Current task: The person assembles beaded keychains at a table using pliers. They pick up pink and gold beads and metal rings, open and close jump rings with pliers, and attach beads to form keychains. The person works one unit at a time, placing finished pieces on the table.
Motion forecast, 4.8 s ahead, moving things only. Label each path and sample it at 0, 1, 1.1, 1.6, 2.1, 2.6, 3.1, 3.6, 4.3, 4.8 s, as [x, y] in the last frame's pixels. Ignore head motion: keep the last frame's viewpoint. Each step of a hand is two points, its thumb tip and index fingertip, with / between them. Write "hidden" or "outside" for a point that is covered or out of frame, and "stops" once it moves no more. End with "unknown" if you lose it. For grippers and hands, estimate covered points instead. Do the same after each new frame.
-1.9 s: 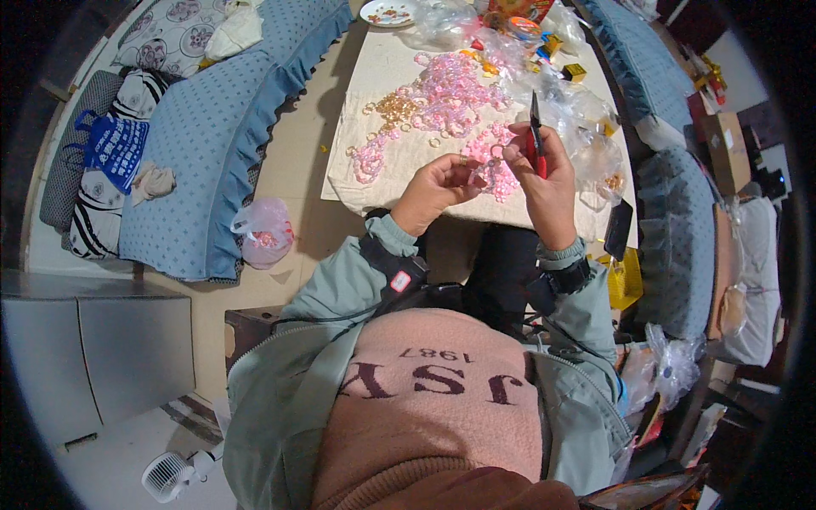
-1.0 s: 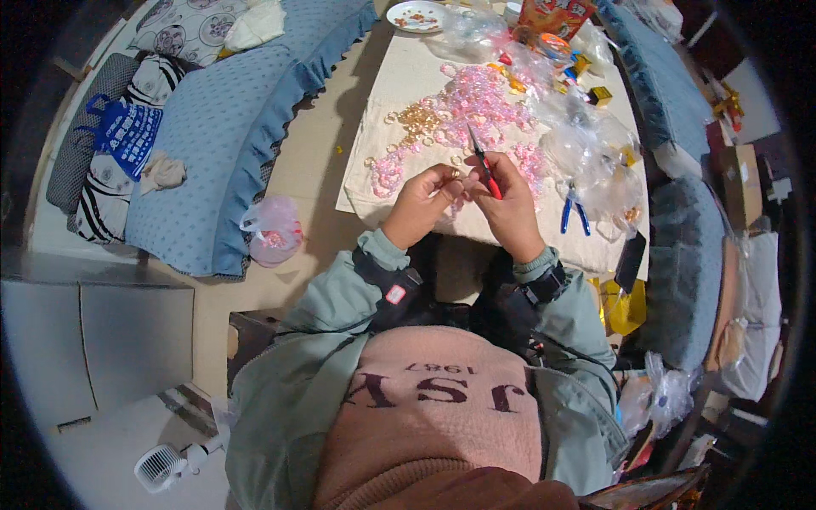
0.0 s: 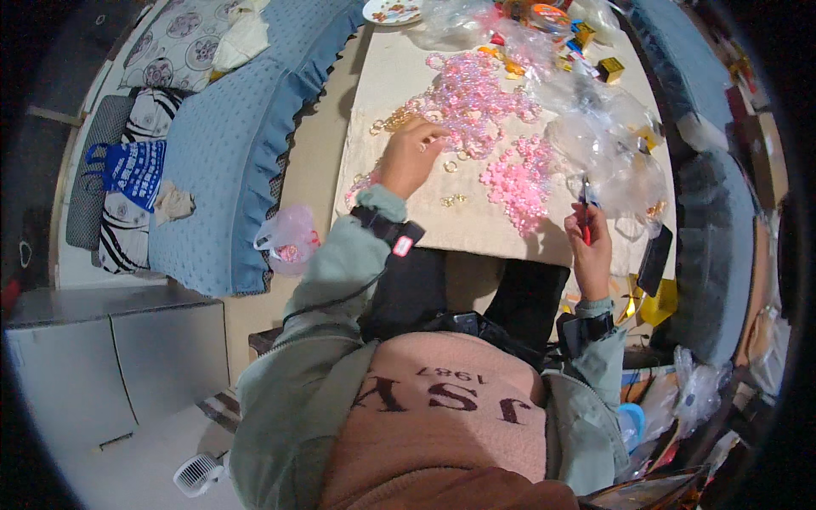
red-handled pliers: [587, 217] [541, 206] [547, 209] [552, 207] [563, 214] stops
pink beaded loop keychain: [444, 138] [503, 228] [509, 226] [511, 236] [525, 236] [526, 235] [526, 237] [530, 236] [527, 230] [526, 228]
left hand: [439, 146]/[443, 134] [498, 219]/[507, 210] [496, 222]/[508, 208] [468, 211]/[515, 203] [500, 261]/[527, 237] [487, 255]/[523, 239] [494, 264]/[529, 240] [492, 264]/[525, 238] [469, 233]/[528, 236] [478, 243]/[527, 232]
right hand: [570, 224]/[576, 208] [517, 226]/[522, 197] [522, 228]/[527, 198] [522, 231]/[527, 213] [523, 238]/[524, 221] [513, 255]/[523, 215] [509, 259]/[522, 219] [518, 252]/[525, 218] [514, 252]/[524, 217] [515, 246]/[525, 220]

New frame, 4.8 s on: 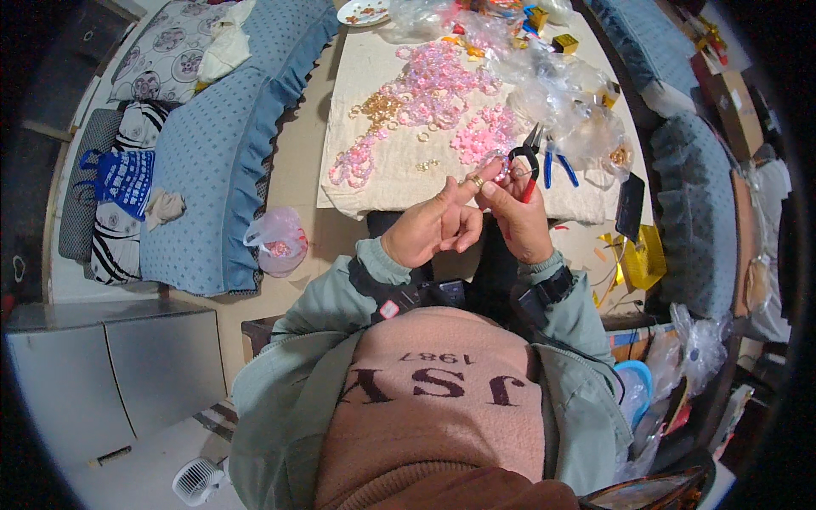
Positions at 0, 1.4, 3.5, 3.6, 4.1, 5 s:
red-handled pliers: [525, 158] [497, 166] [476, 174] [479, 167] [495, 154] [475, 167]
pink beaded loop keychain: [493, 170] [464, 191] [458, 218] [459, 208] [449, 228] [428, 229]
left hand: [448, 173]/[495, 172] [449, 183]/[453, 165] [448, 205]/[454, 197] [455, 196]/[454, 176] [458, 210]/[462, 191] [436, 194]/[441, 201]
right hand: [486, 185]/[492, 164] [482, 186]/[482, 169] [457, 202]/[457, 192] [460, 199]/[462, 183] [467, 183]/[475, 165] [461, 186]/[465, 170]

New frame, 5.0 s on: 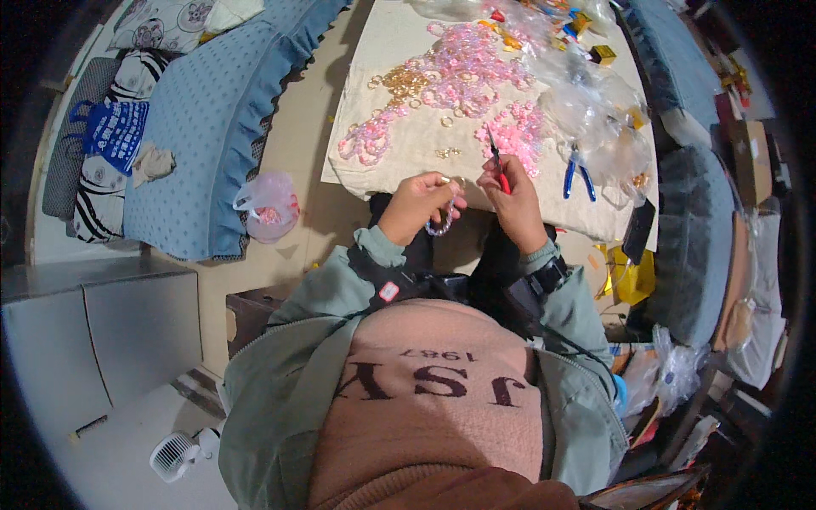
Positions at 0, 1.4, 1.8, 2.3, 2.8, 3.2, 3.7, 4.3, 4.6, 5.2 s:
red-handled pliers: [498, 164] [467, 131] [441, 145] [458, 147] [448, 148] [445, 149] [455, 137] [431, 142] [441, 134] [426, 145]
pink beaded loop keychain: [440, 221] [418, 182] stops
left hand: [455, 186]/[457, 193] [424, 145]/[430, 152] [424, 151]/[430, 154] [423, 147]/[428, 155] [425, 149]/[432, 155] [426, 150]/[432, 154] [427, 145]/[432, 154] [423, 151]/[428, 153] [420, 146]/[427, 150] [417, 148]/[424, 149]
right hand: [481, 181]/[488, 165] [464, 143]/[470, 129] [449, 158]/[450, 135] [466, 159]/[466, 141] [456, 159]/[457, 145] [453, 161]/[455, 145] [468, 150]/[467, 132] [441, 151]/[444, 137] [441, 148]/[449, 133] [435, 153]/[438, 138]

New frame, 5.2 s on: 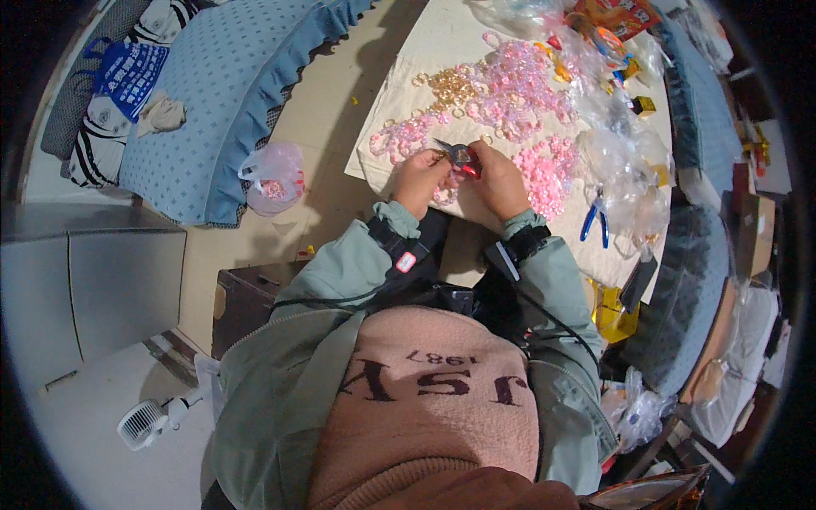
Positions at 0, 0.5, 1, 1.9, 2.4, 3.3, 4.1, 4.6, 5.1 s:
red-handled pliers: [459, 157] [502, 142] [518, 151] [523, 168] [534, 170] [536, 177] [543, 181] [533, 190] [540, 182]
pink beaded loop keychain: [445, 191] [452, 190] [462, 196] [473, 205] [483, 204] [482, 214] [484, 209] [476, 217] [478, 220]
small gold jump ring: [437, 142] [471, 156] [488, 166] [495, 181] [502, 177] [505, 189] [505, 192] [503, 203] [501, 191]
left hand: [449, 158]/[455, 160] [457, 155]/[467, 156] [478, 170]/[480, 168] [491, 181]/[493, 183] [496, 177]/[494, 174] [503, 191]/[506, 186] [500, 190]/[500, 183] [499, 204]/[491, 197] [498, 192]/[492, 183]
right hand: [466, 167]/[473, 153] [478, 158]/[485, 149] [492, 166]/[498, 160] [505, 172]/[515, 158] [506, 180]/[514, 172] [504, 192]/[517, 180] [512, 192]/[518, 184] [508, 205]/[512, 194] [536, 198]/[551, 182]

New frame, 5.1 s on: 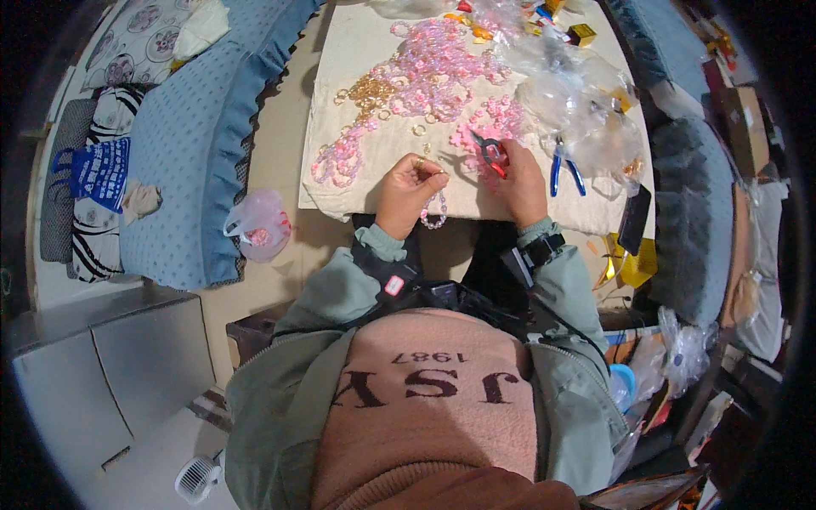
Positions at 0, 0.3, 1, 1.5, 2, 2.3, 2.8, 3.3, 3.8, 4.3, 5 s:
red-handled pliers: [490, 152] [482, 151] [536, 132] [515, 150] [514, 160] [512, 165] [509, 172] [508, 189] [484, 210] [500, 183] [499, 187]
pink beaded loop keychain: [433, 212] [433, 203] [448, 195] [449, 194] [442, 206] [440, 206] [440, 209] [444, 209] [443, 212] [437, 224] [436, 229]
small gold jump ring: [447, 176] [445, 173] [459, 167] [460, 165] [462, 175] [461, 175] [461, 179] [463, 179] [462, 180] [464, 184] [464, 189]
small pink bead charm: hidden hidden [507, 149] [469, 163] [471, 170] [469, 172] [470, 177] [473, 177] [473, 183] stops
left hand: [445, 177]/[437, 171] [441, 175]/[435, 169] [451, 168]/[444, 163] [454, 170]/[444, 163] [459, 178]/[449, 170] [457, 180]/[450, 175] [456, 182]/[450, 178] [459, 182]/[451, 177] [458, 183]/[449, 178] stops
right hand: [492, 169]/[501, 148] [484, 167]/[496, 144] [509, 140]/[510, 132] [477, 164]/[486, 150] [480, 169]/[489, 154] [479, 172]/[487, 157] [480, 176]/[488, 161] [482, 182]/[493, 165] [492, 200]/[482, 180] [487, 186]/[491, 164] [489, 193]/[491, 163]

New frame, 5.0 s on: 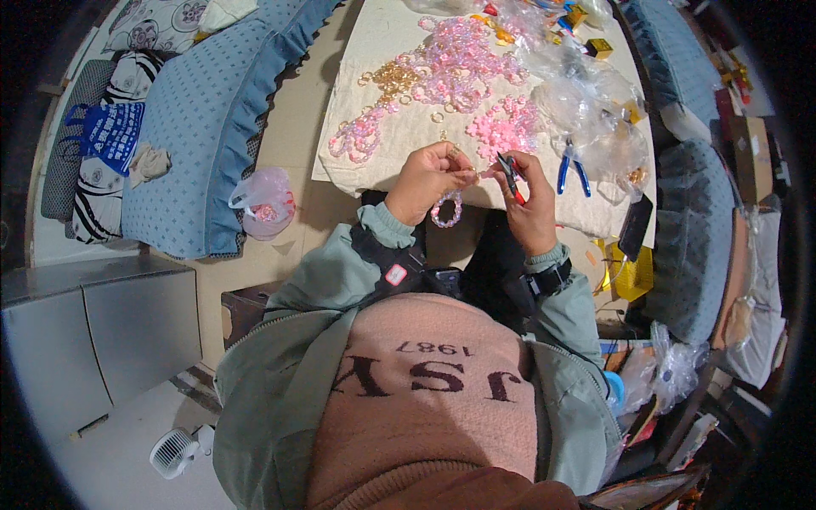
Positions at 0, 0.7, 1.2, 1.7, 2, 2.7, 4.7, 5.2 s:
red-handled pliers: [510, 176] [492, 197] [494, 184] [493, 186] [496, 185] [498, 186] [500, 193] [497, 196]
pink beaded loop keychain: [446, 210] [449, 199] [451, 186] [450, 184] [453, 191] hidden hidden hidden
small gold jump ring: [477, 175] [474, 169] [467, 160] [465, 159] [467, 161] [470, 166] stops
left hand: [471, 174]/[466, 168] [470, 168]/[463, 161] [465, 163]/[456, 156] [462, 161]/[452, 153] [464, 163]/[467, 153] [470, 167]/[469, 168] stops
right hand: [501, 182]/[505, 153] [504, 192]/[497, 169] [493, 200]/[499, 166] [494, 202]/[500, 170] [501, 201]/[506, 168] [507, 201]/[511, 170] [508, 204]/[512, 177] [495, 208]/[504, 181]

